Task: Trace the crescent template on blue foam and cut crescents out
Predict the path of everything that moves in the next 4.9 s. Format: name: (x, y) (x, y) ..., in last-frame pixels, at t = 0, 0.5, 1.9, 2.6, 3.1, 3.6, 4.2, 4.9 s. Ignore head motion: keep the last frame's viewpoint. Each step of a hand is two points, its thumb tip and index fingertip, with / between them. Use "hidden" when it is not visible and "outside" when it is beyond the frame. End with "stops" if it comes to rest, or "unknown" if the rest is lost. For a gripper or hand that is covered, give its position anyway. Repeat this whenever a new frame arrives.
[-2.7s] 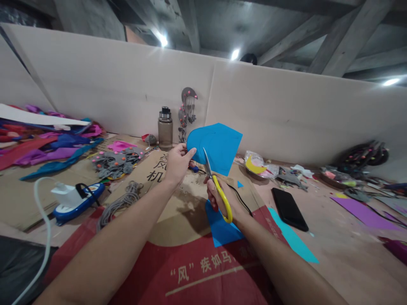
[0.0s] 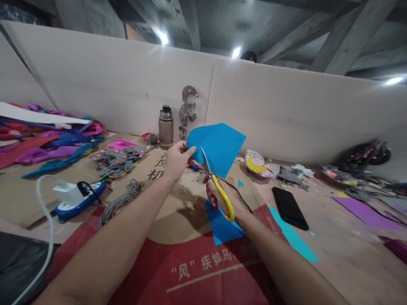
left hand: (198, 147)/(194, 149) (198, 147)/(193, 149) (199, 149)/(196, 151) (200, 149)/(195, 151) (201, 150)/(197, 153) stops

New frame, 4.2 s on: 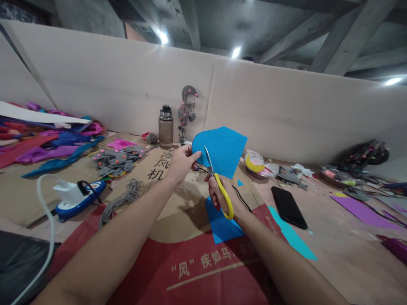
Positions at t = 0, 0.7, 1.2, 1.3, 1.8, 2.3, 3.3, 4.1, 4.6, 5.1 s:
left hand: (204, 152)/(198, 155) (204, 152)/(197, 155) (201, 148)/(195, 153) (201, 149)/(196, 154) (199, 150)/(196, 153) (198, 145)/(195, 149) (201, 149)/(195, 153) (201, 147)/(195, 152) (203, 151)/(197, 156) (202, 151)/(197, 156)

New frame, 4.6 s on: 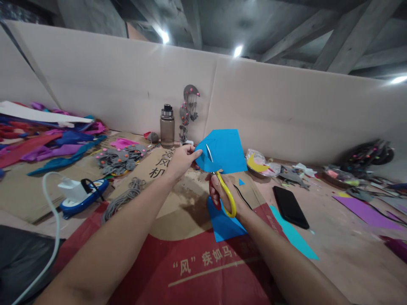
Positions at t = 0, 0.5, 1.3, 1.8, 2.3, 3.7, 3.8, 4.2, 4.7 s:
right hand: (211, 174)/(210, 184) (209, 177)/(210, 184) (209, 176)/(208, 185) (212, 175)/(211, 185) (208, 177)/(209, 186) (208, 181)/(214, 186) (209, 180)/(213, 185) (207, 185)/(207, 183) (209, 184)/(213, 188)

